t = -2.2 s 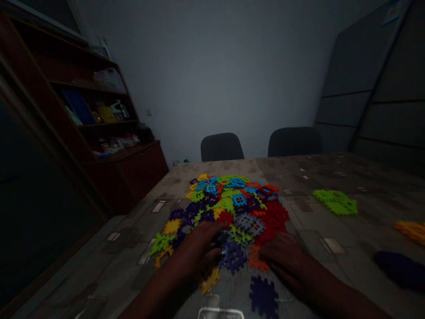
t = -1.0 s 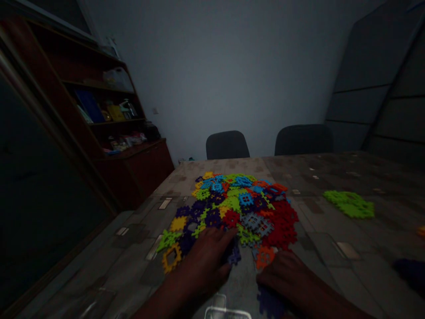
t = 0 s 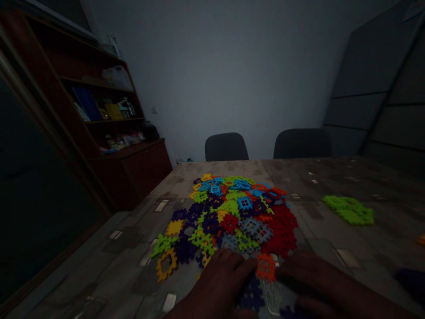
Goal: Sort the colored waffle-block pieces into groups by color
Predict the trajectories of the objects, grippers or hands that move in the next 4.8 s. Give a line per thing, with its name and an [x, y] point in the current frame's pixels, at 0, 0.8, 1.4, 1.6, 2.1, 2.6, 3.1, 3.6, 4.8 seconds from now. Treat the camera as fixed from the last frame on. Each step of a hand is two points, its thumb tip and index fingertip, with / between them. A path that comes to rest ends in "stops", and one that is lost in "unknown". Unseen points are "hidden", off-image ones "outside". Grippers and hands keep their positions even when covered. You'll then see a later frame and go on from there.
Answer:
purple square waffle piece: [259, 208] [260, 210] [265, 264] [266, 267] [268, 267] [265, 265] [265, 269] [257, 264] hidden
left hand: outside/[258, 266] [208, 231]/[215, 222] outside/[258, 272] outside/[258, 266] outside/[255, 260] outside/[253, 256] outside/[250, 256] [224, 262]/[233, 236] [239, 317]/[252, 252]
right hand: [299, 303]/[277, 271] [264, 208]/[255, 206] [281, 262]/[264, 245] [282, 281]/[259, 253] [279, 288]/[257, 242] [278, 272]/[257, 249] [287, 277]/[256, 253] [269, 280]/[251, 232] [273, 270]/[259, 256]

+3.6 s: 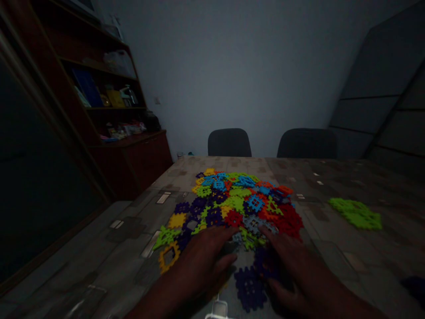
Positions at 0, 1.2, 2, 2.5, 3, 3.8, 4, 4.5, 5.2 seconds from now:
purple four-pane window waffle piece: hidden [214, 218] [214, 218] [214, 218] [213, 227] [213, 229] [213, 231] [217, 229] [252, 244]
left hand: [229, 259]/[239, 232] [242, 313]/[257, 250] [240, 281]/[248, 243] [193, 214]/[197, 203] [197, 218]/[201, 209] [200, 219]/[204, 210] [201, 218]/[205, 209] [203, 220]/[207, 211] [210, 223]/[216, 217]
right hand: [274, 279]/[258, 230] [277, 269]/[263, 254] [270, 214]/[264, 217] [217, 210]/[216, 208] [212, 216]/[212, 210] [218, 225]/[213, 215] [221, 224]/[214, 213] [224, 239]/[215, 223] [258, 260]/[246, 235]

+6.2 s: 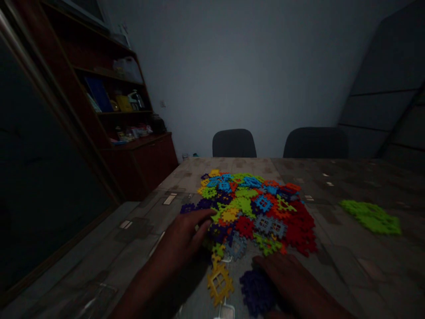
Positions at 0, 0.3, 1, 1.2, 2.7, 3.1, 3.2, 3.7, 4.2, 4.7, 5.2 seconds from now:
purple open-frame waffle piece: hidden hidden hidden hidden [283, 224] [299, 284] [296, 285] [295, 285] [306, 313] [303, 284] [299, 282]
purple arch-hole waffle piece: hidden hidden [196, 226] [196, 226] [196, 233] [197, 229] [201, 229] [271, 261] [303, 285] [304, 282] [300, 280]
left hand: [209, 223]/[218, 219] [204, 214]/[212, 208] [183, 205]/[191, 199] [180, 205]/[189, 200] [188, 237]/[198, 238] [193, 232]/[199, 233] [203, 230]/[206, 230] [249, 253]/[256, 264] [283, 280]/[297, 282] [236, 245]/[253, 240] [230, 234]/[244, 232]
right hand: [275, 318]/[249, 264] [274, 278]/[257, 251] [225, 209]/[226, 205] [232, 210]/[228, 212] [285, 221]/[285, 221] [303, 271]/[300, 265] [306, 284]/[300, 278] [308, 312]/[307, 310] [305, 291]/[293, 283] [303, 267]/[293, 275] [317, 301]/[287, 256]

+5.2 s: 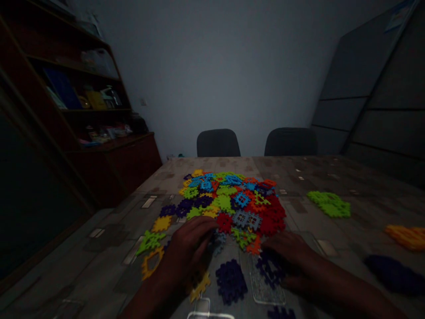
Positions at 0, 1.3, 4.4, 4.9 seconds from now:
purple open-frame waffle piece: [271, 269] [278, 274] hidden hidden
purple arch-hole waffle piece: [271, 266] [278, 272] hidden hidden
left hand: [207, 231]/[220, 228] [202, 240]/[207, 226] [177, 224]/[183, 214] [178, 221]/[186, 213]
right hand: [285, 283]/[262, 246] [287, 292]/[266, 255] unknown

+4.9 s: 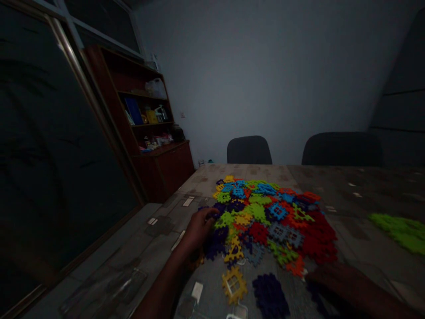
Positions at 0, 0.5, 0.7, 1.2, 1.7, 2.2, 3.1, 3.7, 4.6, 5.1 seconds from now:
purple window waffle piece: [271, 297] [271, 297] [271, 297] [271, 297] [271, 297] [271, 297] [271, 302] [271, 299] [267, 299] [331, 280]
purple four-pane window waffle piece: [271, 294] [271, 294] [271, 294] [271, 294] [271, 294] [271, 294] [271, 299] [271, 296] [267, 296] [331, 278]
purple open-frame waffle piece: hidden hidden [325, 303] [325, 303] [324, 302] [324, 302] [325, 302] [325, 303] [331, 301] outside
purple arch-hole waffle piece: hidden hidden [325, 300] [325, 300] [324, 299] [324, 299] [325, 299] [325, 300] [331, 298] outside
dark purple waffle piece: [214, 215] [222, 230] [223, 229] [264, 273] [266, 284] [264, 283] [268, 294] [269, 291] [267, 293] [330, 275]
left hand: [214, 222]/[221, 216] [228, 239]/[223, 216] [228, 235]/[225, 212] [257, 303]/[276, 246] outside/[285, 258] [258, 297]/[270, 248] outside/[281, 272] outside/[274, 261] [257, 318]/[273, 262] unknown

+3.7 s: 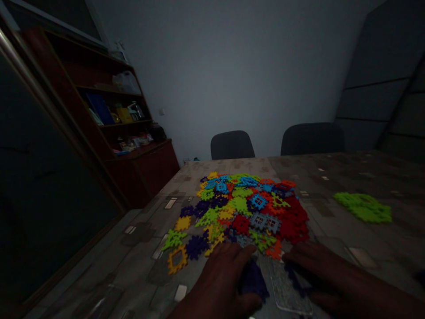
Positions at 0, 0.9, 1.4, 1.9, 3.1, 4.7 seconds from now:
purple window waffle piece: [254, 285] [251, 286] [304, 257] [356, 230] [377, 244] [394, 252]
purple four-pane window waffle piece: [254, 283] [251, 283] [304, 255] [356, 228] [378, 242] [395, 250]
purple open-frame waffle piece: [300, 278] [299, 277] [374, 245] [408, 248] [410, 254] [421, 257]
purple arch-hole waffle piece: [300, 276] [300, 274] [374, 243] [409, 246] [411, 252] [422, 255]
dark purple waffle piece: [252, 278] [250, 280] [302, 253] [353, 227] [376, 241] [394, 248]
left hand: [253, 309]/[255, 250] [241, 306]/[255, 250] unknown
right hand: [317, 297]/[283, 258] [329, 303]/[280, 244] [405, 264]/[354, 210] outside/[379, 214] outside/[380, 220] outside/[391, 219]

